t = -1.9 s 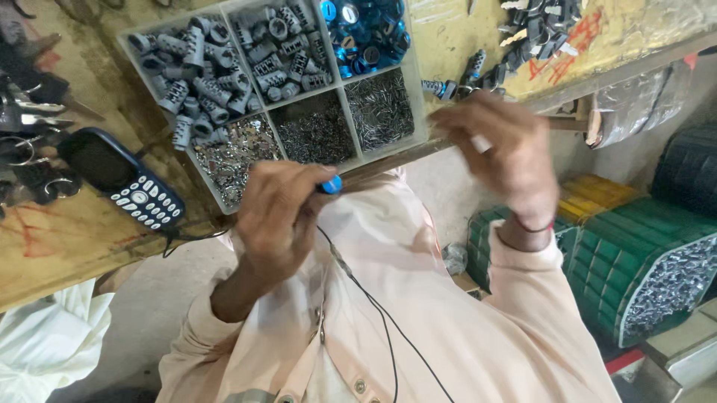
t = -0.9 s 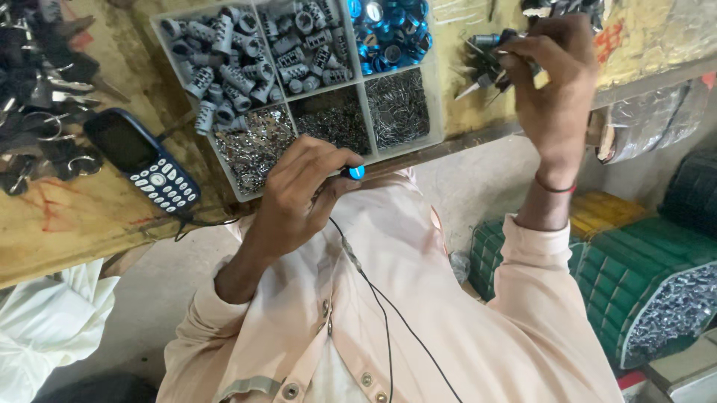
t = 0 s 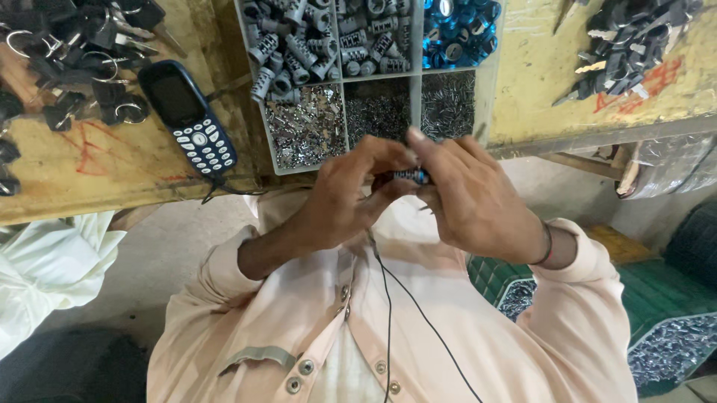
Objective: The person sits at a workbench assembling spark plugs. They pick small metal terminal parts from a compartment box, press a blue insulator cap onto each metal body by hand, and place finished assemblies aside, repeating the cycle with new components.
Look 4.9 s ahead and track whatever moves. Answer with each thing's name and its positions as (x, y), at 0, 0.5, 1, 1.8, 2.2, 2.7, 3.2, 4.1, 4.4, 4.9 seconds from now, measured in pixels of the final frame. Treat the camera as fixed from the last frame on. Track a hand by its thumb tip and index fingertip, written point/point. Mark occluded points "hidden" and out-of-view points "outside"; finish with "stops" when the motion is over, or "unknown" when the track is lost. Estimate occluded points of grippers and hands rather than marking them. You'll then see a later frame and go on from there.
bunch of black-headed keys with lock cylinders: (439, 179) (549, 35) stops
tiny metal shutter piece with spring: hidden hidden (314, 145) (391, 148) (392, 150) (388, 143) (386, 143) (394, 136) (397, 144) (383, 140)
left hand: (412, 185)/(404, 153) (316, 143)/(304, 136) (313, 148)/(305, 143) (376, 148)/(385, 134) (378, 153)/(386, 140) (378, 147)/(378, 134) (382, 146)/(383, 140) (380, 138)/(392, 132) (384, 147)/(393, 137) (384, 148)/(386, 139)
right hand: (424, 189)/(422, 135) (592, 45)/(588, 39) (380, 132)/(389, 121) (404, 146)/(398, 143) (406, 153)/(395, 153) (401, 147)/(420, 125) (445, 113)/(453, 104) (400, 145)/(409, 137) (404, 150)/(410, 141) (398, 140)/(397, 130)

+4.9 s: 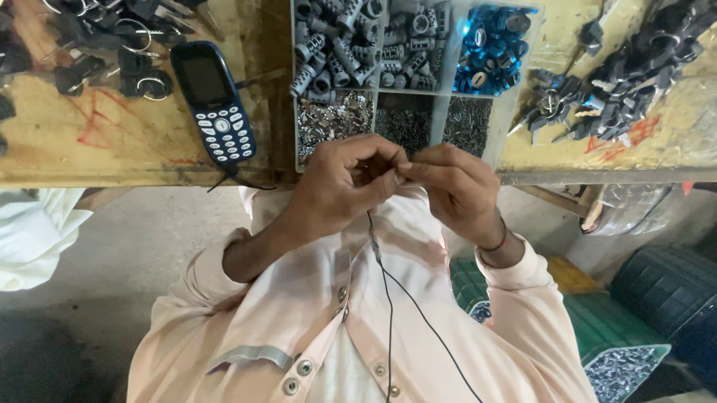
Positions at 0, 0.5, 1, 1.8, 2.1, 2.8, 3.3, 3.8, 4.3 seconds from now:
gray slotted lock cylinder: hidden hidden hidden (400, 158) (401, 140) (405, 158) (401, 172) (394, 179) (395, 179)
blue metal cap: hidden hidden hidden hidden hidden (422, 160) (411, 174) (400, 180) (404, 179)
tiny metal shutter piece with spring: (399, 170) (399, 153) (397, 155) (391, 160) hidden hidden hidden hidden hidden
left hand: (400, 178)/(400, 169) (387, 156)/(393, 150) (388, 156)/(391, 153) (389, 162)/(381, 162) (395, 167)/(392, 140) (387, 176)/(404, 165) (385, 191)/(392, 178) (379, 200)/(378, 192) (395, 186)/(406, 167)
right hand: (411, 171)/(414, 164) (421, 59)/(433, 47) (412, 54)/(415, 37) (424, 158)/(409, 139) (405, 153)/(411, 126) (435, 166)/(428, 142) (419, 176)/(403, 162) (409, 186)/(423, 178) (411, 181)/(410, 146)

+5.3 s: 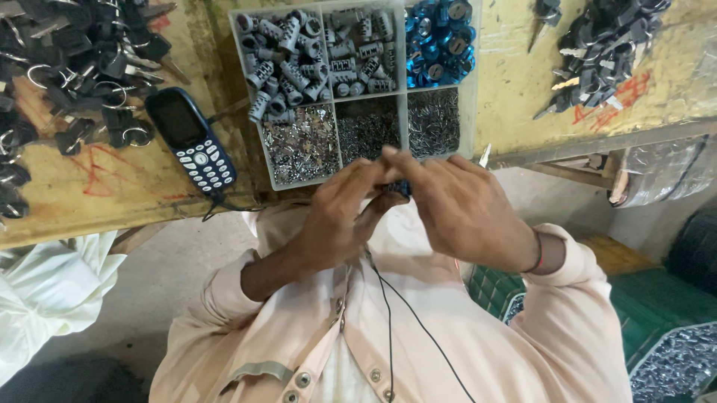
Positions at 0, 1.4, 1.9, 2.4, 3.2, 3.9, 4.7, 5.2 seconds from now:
bunch of black-headed keys with lock cylinders: (448, 174) (532, 108) stops
tiny metal shutter piece with spring: hidden (365, 159) (376, 157) (381, 159) (381, 159) (373, 160) (372, 158) (386, 156)
left hand: (403, 199)/(397, 167) (351, 162)/(356, 150) (367, 164)/(368, 149) (361, 171)/(371, 158) (365, 175)/(368, 160) (368, 166)/(372, 161) (368, 162)/(367, 153) (369, 158)/(382, 153)
right hand: (429, 194)/(400, 148) (391, 146)/(390, 145) (387, 155)/(389, 148) (388, 154)/(386, 151) (389, 157)/(384, 152) (421, 136)/(428, 126) (433, 125)/(437, 116) (397, 162)/(398, 154)

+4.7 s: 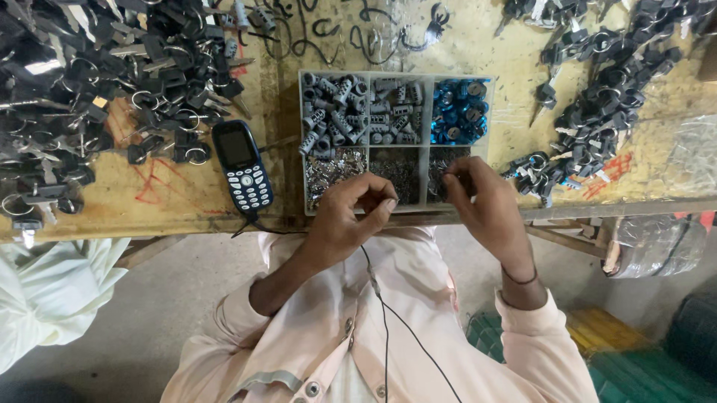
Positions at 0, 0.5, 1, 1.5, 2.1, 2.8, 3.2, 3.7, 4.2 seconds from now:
gray slotted lock cylinder: hidden hidden hidden hidden (411, 195) (399, 201) (399, 208) (393, 214) (405, 212)
left hand: (391, 205)/(390, 197) (393, 201)/(403, 199) (395, 203)/(397, 199) (386, 204)/(390, 202) (388, 200)/(392, 199) (387, 204)/(382, 204) (388, 212)/(381, 215) (389, 218)/(388, 208) (391, 227)/(397, 216)
right hand: (448, 180)/(452, 173) (415, 208)/(417, 201) (411, 206)/(413, 201) (424, 140)/(428, 128) (417, 197)/(401, 179) (419, 199)/(396, 186) (413, 203)/(401, 193) (426, 183)/(424, 170) (431, 214)/(423, 203)

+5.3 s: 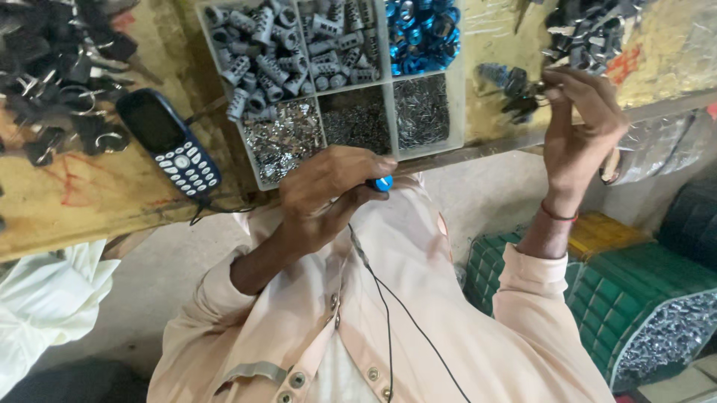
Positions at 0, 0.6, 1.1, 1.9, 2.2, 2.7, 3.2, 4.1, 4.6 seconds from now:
bunch of black-headed keys with lock cylinders: (520, 94) (426, 189) (401, 194) (414, 178) (398, 190) (404, 185) (401, 170) (404, 170) (396, 178)
left hand: (386, 196)/(380, 169) (378, 190)/(381, 169) (376, 207)/(378, 185) (395, 237)/(402, 200) (377, 198)/(379, 173) (381, 199)/(374, 174) (391, 199)/(382, 169) (385, 190)/(384, 161) (379, 198)/(377, 165)
right hand: (550, 90)/(546, 82) (423, 168)/(409, 140) (384, 243)/(373, 173) (370, 273)/(365, 180) (434, 181)/(438, 148) (428, 191)/(436, 180) (433, 178)/(437, 164) (436, 176)/(445, 170) (422, 180)/(427, 168)

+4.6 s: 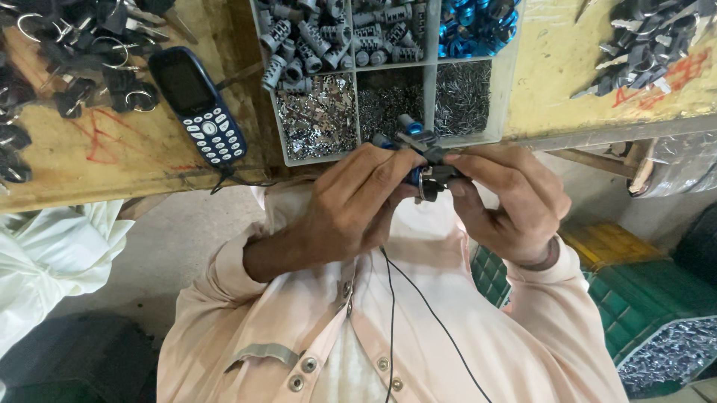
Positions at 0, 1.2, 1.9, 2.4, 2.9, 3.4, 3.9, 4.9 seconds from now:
bunch of black-headed keys with lock cylinders: (430, 168) (428, 157) (442, 148) (471, 162) (707, 95) (574, 89) stops
tiny metal shutter piece with spring: hidden hidden hidden hidden hidden hidden (329, 129) (404, 143)
left hand: (408, 187)/(412, 152) (405, 153)/(409, 122) (416, 164)/(421, 149) (425, 177)/(432, 166) (391, 162)/(397, 157) (328, 136)/(320, 128) (326, 145)/(321, 124) (392, 147)/(399, 131)
right hand: (456, 172)/(464, 161) (449, 169)/(458, 153) (492, 143)/(489, 129) (532, 163)/(531, 145) outside (620, 58)/(594, 77) (389, 129)/(398, 116) (415, 142)/(413, 134)

